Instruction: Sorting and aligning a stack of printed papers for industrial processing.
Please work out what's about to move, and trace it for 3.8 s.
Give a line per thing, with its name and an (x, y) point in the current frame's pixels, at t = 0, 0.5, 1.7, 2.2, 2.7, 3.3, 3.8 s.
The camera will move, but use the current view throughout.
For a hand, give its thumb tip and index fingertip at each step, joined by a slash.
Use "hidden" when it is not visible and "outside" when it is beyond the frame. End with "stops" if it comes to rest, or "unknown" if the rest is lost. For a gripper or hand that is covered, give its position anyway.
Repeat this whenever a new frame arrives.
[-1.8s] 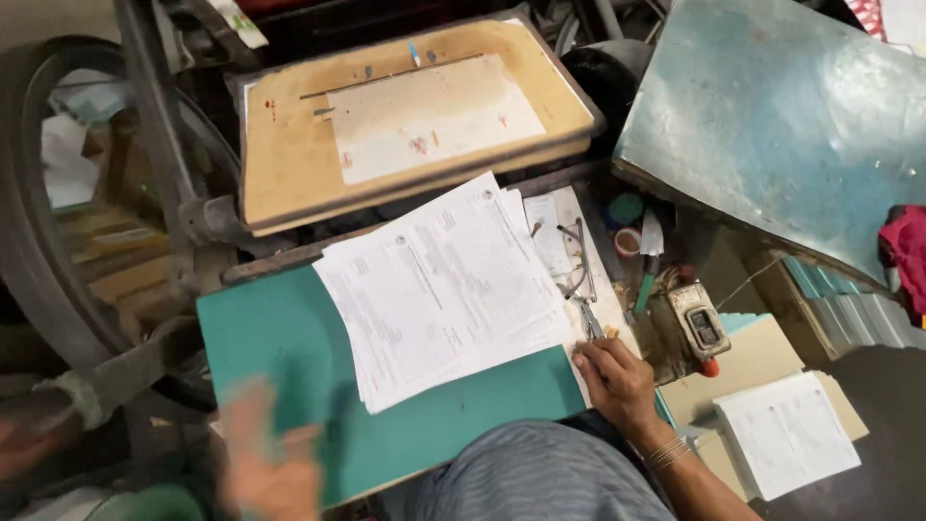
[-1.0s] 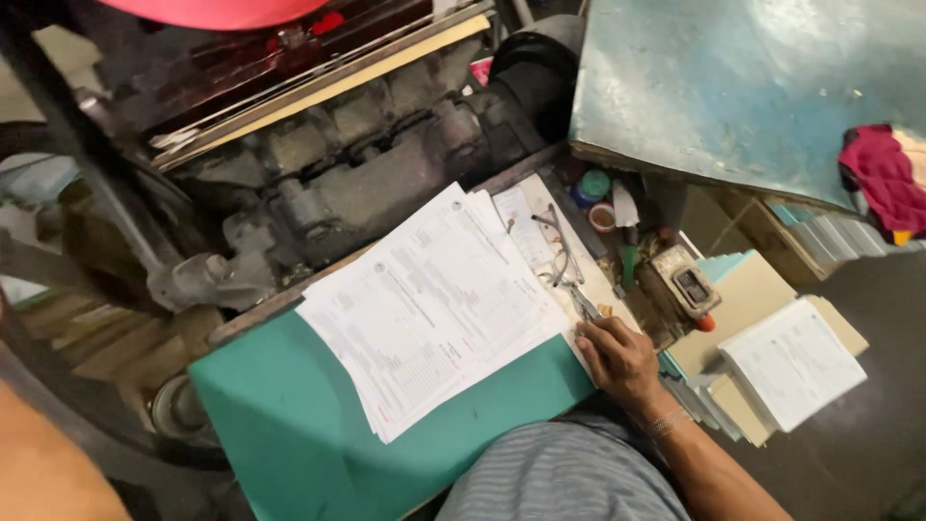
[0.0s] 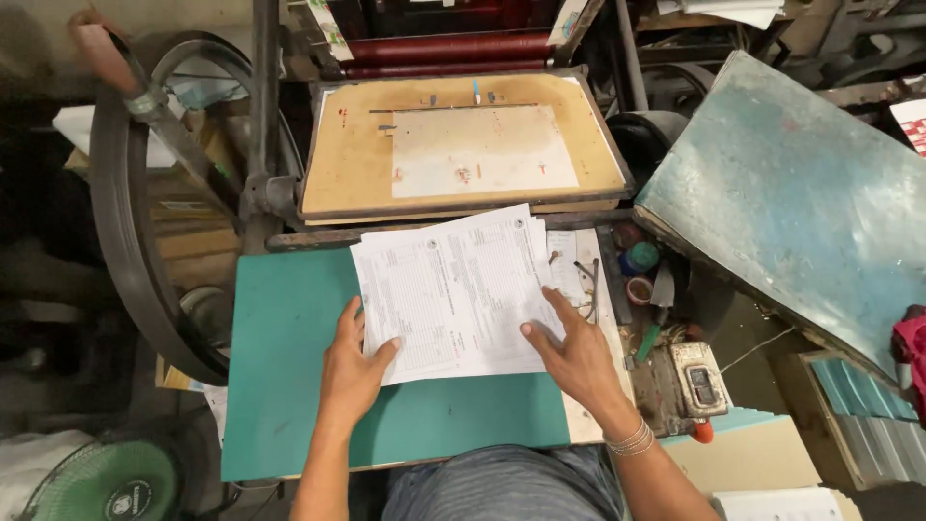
stack of printed white forms: (451, 297) (453, 300) (461, 390) (468, 387) (488, 379) (471, 396) (460, 358)
left hand: (397, 344)/(354, 299) (379, 337)/(344, 301) (368, 439)/(362, 420) (371, 419)/(315, 407) (398, 412)/(387, 391) (395, 413)/(381, 400) (385, 385)/(366, 367)
right hand: (528, 325)/(550, 291) (527, 295)/(528, 286) (574, 408)/(571, 372) (568, 404)/(620, 351) (556, 386)/(558, 356) (549, 393)/(555, 374) (548, 364)/(550, 339)

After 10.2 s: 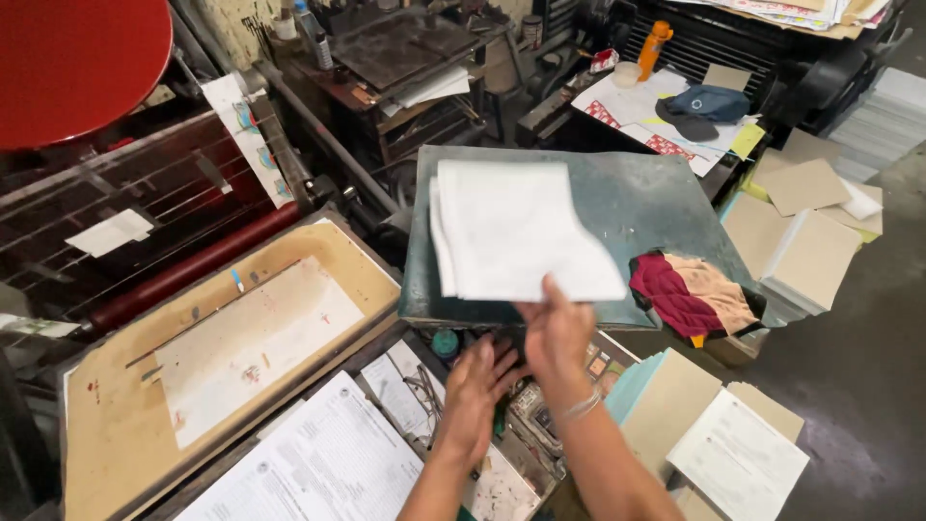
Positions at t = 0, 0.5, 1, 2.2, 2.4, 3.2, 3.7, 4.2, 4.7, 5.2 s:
stack of printed white forms: (517, 232) (475, 284) (459, 285) (553, 275) (551, 253) (552, 220) (545, 238) (541, 222) (518, 287) (529, 295)
maroon and peach rag: (692, 294) (692, 294) (665, 292) (538, 406) stops
left hand: (487, 349)/(496, 334) (441, 326)/(454, 327) (437, 332)/(407, 314) (507, 262)/(482, 239) (481, 245)/(479, 250) (461, 251)/(449, 220) (458, 244)/(410, 187) (465, 267)/(446, 240) (451, 271)/(457, 259) (456, 271)/(458, 258)
right hand: (553, 272)/(557, 258) (607, 363)/(603, 350) (687, 313)/(701, 299) (581, 241)/(595, 248) (611, 228)/(604, 232) (627, 236)/(623, 216) (634, 229)/(659, 176) (608, 252)/(605, 230) (583, 266)/(553, 236) (595, 259)/(598, 265)

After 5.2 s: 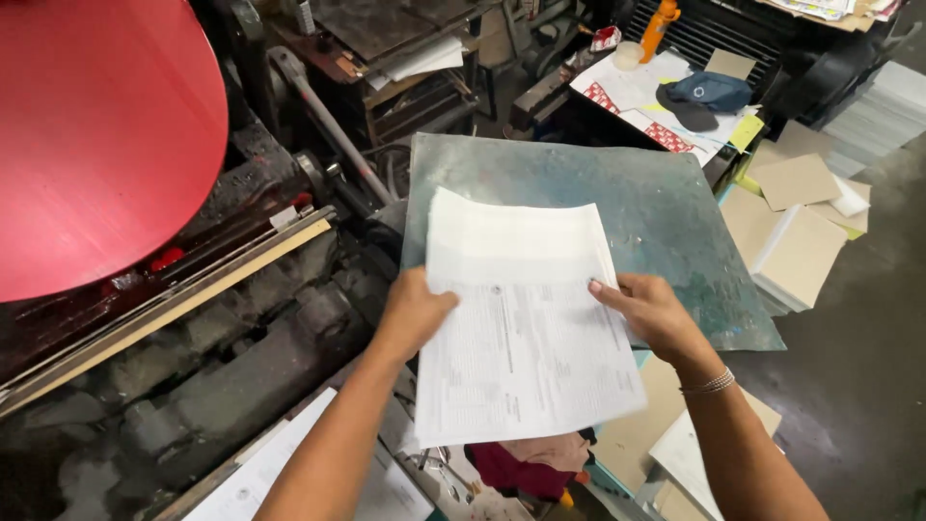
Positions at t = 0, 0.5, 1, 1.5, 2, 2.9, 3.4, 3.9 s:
stack of printed white forms: (524, 321) (541, 298) (542, 290) (531, 283) (569, 215) (560, 262) (559, 250) (553, 261)
left hand: (446, 292)/(449, 277) (477, 270)/(470, 255) (477, 265)/(467, 262) (468, 261)/(461, 258) (469, 265)/(471, 246) (485, 268)/(466, 192) (483, 266)/(458, 209) (480, 276)/(455, 223)
right hand: (595, 287)/(597, 292) (579, 257)/(600, 267) (603, 261)/(596, 260) (592, 259)/(594, 261) (658, 254)/(648, 242) (640, 275)/(668, 201) (630, 263)/(648, 220) (630, 263)/(645, 226)

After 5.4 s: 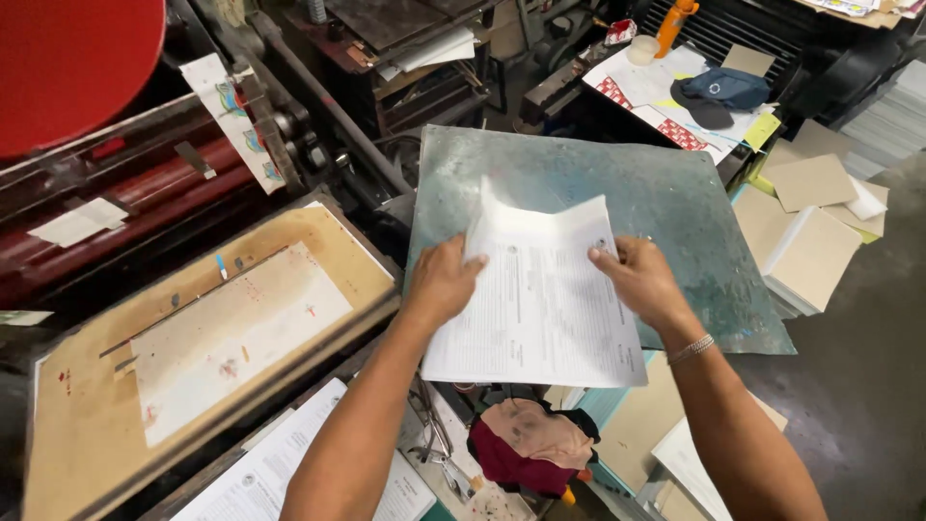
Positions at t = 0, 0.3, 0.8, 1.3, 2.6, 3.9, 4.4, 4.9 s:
stack of printed white forms: (535, 294) (568, 218) (555, 243) (554, 225) (534, 313) (512, 251) (504, 231) (501, 248)
left hand: (470, 258)/(459, 237) (458, 224)/(462, 215) (472, 264)/(454, 214) (474, 249)/(445, 207) (525, 160)/(528, 166) outside/(208, 505) (295, 433)/(280, 410) (414, 270)/(400, 248)
right hand: (596, 249)/(605, 261) (677, 228)/(667, 213) (636, 260)/(636, 225) (622, 239)/(620, 217) (613, 284)/(619, 245) (564, 218)/(588, 175) (613, 203)/(611, 216) (576, 205)/(586, 218)

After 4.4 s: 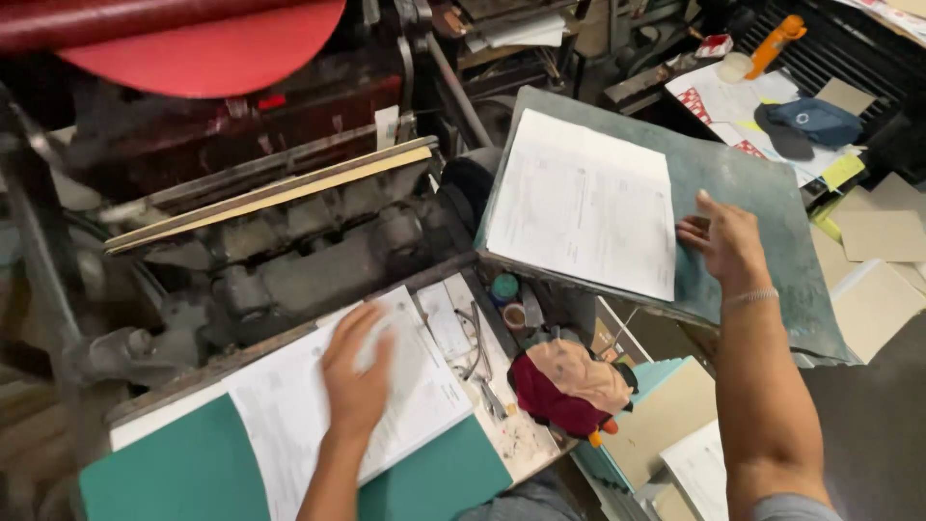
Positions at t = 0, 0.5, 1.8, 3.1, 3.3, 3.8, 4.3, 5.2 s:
stack of printed white forms: (586, 207) (580, 222) (648, 193) (589, 256) (584, 256) (579, 267) (595, 257) (592, 268)
left hand: (386, 336)/(375, 314) (506, 220)/(496, 198) (442, 169)/(494, 168) (540, 213)/(523, 185) (542, 213)/(523, 186) (539, 217)/(522, 188) (562, 198)/(543, 182) (600, 174)/(578, 150)
right hand: (705, 194)/(696, 209) (662, 194)/(668, 209) (771, 164)/(759, 124) (670, 156)/(640, 174) (619, 202)/(628, 177) (644, 188)/(654, 170) (671, 245)/(669, 231) (670, 246)/(671, 232)

